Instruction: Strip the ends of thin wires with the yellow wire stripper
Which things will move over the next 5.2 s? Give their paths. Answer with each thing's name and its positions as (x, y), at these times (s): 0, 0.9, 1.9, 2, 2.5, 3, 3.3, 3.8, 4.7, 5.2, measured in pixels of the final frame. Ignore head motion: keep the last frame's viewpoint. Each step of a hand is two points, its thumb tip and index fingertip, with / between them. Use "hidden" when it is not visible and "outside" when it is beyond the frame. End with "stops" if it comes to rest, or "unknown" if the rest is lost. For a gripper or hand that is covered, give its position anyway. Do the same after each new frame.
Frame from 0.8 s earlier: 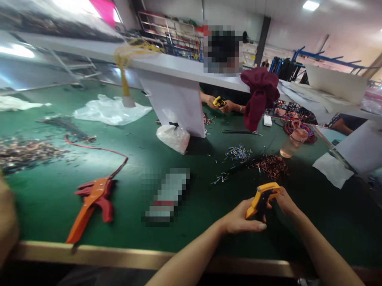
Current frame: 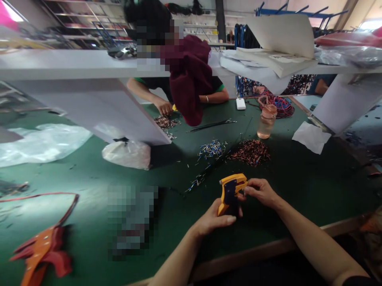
yellow and navy wire stripper: (230, 193) (221, 183) (213, 179) (214, 179) (225, 183) (227, 185) (229, 187) (228, 190) (212, 180) (213, 178)
thin black wire with blue tip: hidden (272, 171) (266, 177) (266, 177) (276, 174) (280, 172) (278, 172) (274, 173) (274, 179) (272, 186)
left hand: (233, 220)/(243, 201) (225, 207)/(238, 190) (222, 198)/(231, 181) (222, 200)/(232, 182) (229, 207)/(240, 191) (230, 210)/(240, 193) (233, 212)/(241, 196) (236, 210)/(240, 204) (224, 198)/(230, 184) (224, 197)/(231, 182)
right hand: (243, 187)/(244, 192) (258, 169)/(259, 172) (247, 178)/(245, 182) (245, 180)/(244, 183) (257, 171)/(255, 174) (255, 171)/(254, 174) (255, 172)/(253, 175) (255, 173)/(253, 177) (249, 178)/(249, 184) (245, 184)/(244, 187)

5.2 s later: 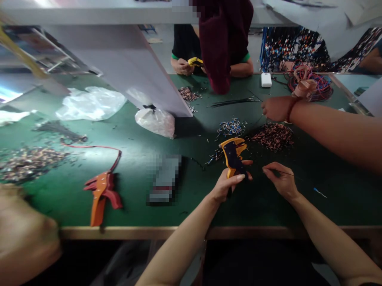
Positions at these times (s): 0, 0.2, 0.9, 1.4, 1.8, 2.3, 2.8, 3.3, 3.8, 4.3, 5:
yellow and navy wire stripper: (233, 156) (235, 157) (247, 166) (247, 167) (248, 168) (241, 162) (250, 171) (251, 173) (252, 173) (250, 170) (237, 161)
thin black wire with blue tip: (295, 176) (303, 174) (307, 178) (305, 181) (305, 182) (306, 169) (300, 166) (297, 165) (297, 166) (297, 166) (297, 172)
left hand: (244, 177)/(250, 163) (246, 178)/(251, 165) (258, 188)/(259, 173) (258, 186)/(257, 176) (261, 186)/(253, 186) (250, 184)/(254, 175) (254, 196)/(260, 184) (256, 196)/(261, 186) (258, 196)/(260, 187) (262, 188)/(253, 190) (246, 181)/(253, 168)
right hand: (264, 168)/(263, 171) (270, 165)/(269, 169) (268, 170)/(265, 175) (265, 171)/(262, 176) (264, 172)/(262, 179) (275, 165)/(272, 170) (275, 161)/(272, 166) (272, 162)/(270, 169) (272, 161)/(271, 168) (270, 162)/(270, 170) (264, 166)/(263, 172)

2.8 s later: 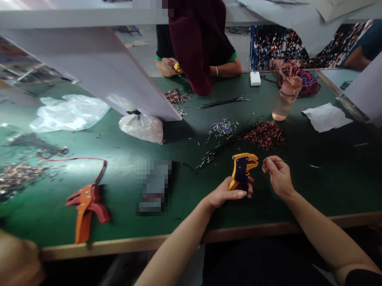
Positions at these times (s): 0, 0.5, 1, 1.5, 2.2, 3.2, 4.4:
yellow and navy wire stripper: (241, 171) (243, 173) (243, 173) (242, 170) (228, 161) (241, 167) (240, 169)
thin black wire with blue tip: (290, 162) (287, 162) (287, 162) (287, 162) (287, 168) (286, 181) (284, 181)
left hand: (245, 196)/(253, 183) (248, 196)/(254, 185) (250, 195)/(253, 186) (254, 186)/(246, 189) (238, 181)/(245, 168) (249, 192)/(252, 186) (253, 185)/(243, 190)
right hand: (265, 159)/(264, 164) (262, 160)/(261, 167) (262, 159)/(262, 166) (261, 160)/(262, 168) (255, 165)/(255, 171) (252, 174)/(248, 177) (250, 175)/(248, 182)

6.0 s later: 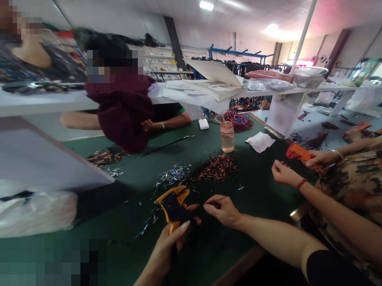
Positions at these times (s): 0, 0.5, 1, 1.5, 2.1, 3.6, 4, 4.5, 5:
yellow and navy wire stripper: (173, 208) (171, 207) (169, 208) (179, 206) (179, 206) (192, 214) (193, 215) (193, 213) (191, 211)
left hand: (187, 222)/(192, 209) (190, 219)/(193, 203) (188, 217)/(191, 206) (188, 223)/(198, 207) (186, 226)/(201, 205) (199, 238)/(209, 219) (204, 235)/(210, 223) (204, 231)/(208, 223) (207, 226)/(204, 229)
right hand: (201, 209)/(201, 209) (203, 204)/(201, 203) (201, 206)/(200, 205) (202, 208)/(201, 208) (205, 203)/(208, 207) (207, 197)/(214, 198) stops

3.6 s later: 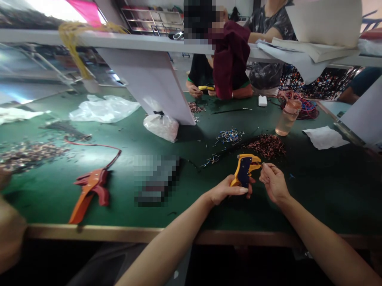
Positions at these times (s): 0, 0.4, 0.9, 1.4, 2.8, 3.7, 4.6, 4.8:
thin black wire with blue tip: (276, 168) (275, 168) (277, 168) (279, 168) (288, 180) (287, 186) (280, 168) (278, 170)
left hand: (247, 192)/(254, 183) (252, 192)/(255, 187) (252, 190)/(252, 186) (255, 187)/(248, 189) (251, 190)/(255, 176) (255, 189)/(249, 188) (250, 195)/(253, 185) (251, 197)/(254, 188)
right hand: (262, 164)/(264, 169) (263, 164)/(265, 169) (263, 164)/(265, 168) (263, 163)/(265, 168) (257, 171)/(257, 175) (253, 175)/(250, 181) (263, 165)/(266, 167) (262, 165)/(265, 168)

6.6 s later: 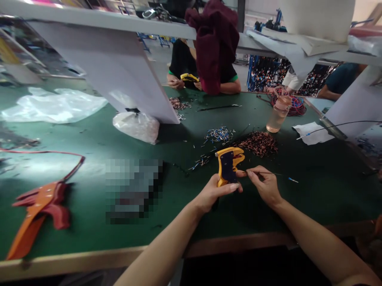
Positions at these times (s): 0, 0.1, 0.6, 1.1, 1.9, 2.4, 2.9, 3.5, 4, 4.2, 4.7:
yellow and navy wire stripper: (227, 166) (227, 166) (227, 164) (233, 167) (235, 169) (232, 168) (236, 174) (238, 176) (237, 173) (224, 165) (222, 162)
thin black wire with blue tip: (272, 173) (272, 174) (278, 183) (268, 197) (269, 197) (281, 166) (273, 165) (273, 164) (273, 164) (276, 165) (270, 175)
left hand: (239, 186)/(245, 175) (239, 185)/(244, 175) (240, 185)/(244, 175) (245, 190)/(244, 186) (248, 189)/(240, 190) (242, 191)/(244, 183) (244, 199)/(246, 189) (246, 200)/(247, 193) (251, 192)/(240, 196) (240, 184)/(242, 180) (235, 180)/(240, 168)
right hand: (247, 172)/(244, 174) (247, 172)/(244, 175) (253, 173)/(249, 176) (245, 181)/(243, 181) (246, 181)/(243, 182) (262, 164)/(258, 167) (258, 163)/(257, 166) (257, 165)/(255, 168) (257, 164)/(256, 167) (258, 163)/(257, 167) (250, 171)/(247, 174)

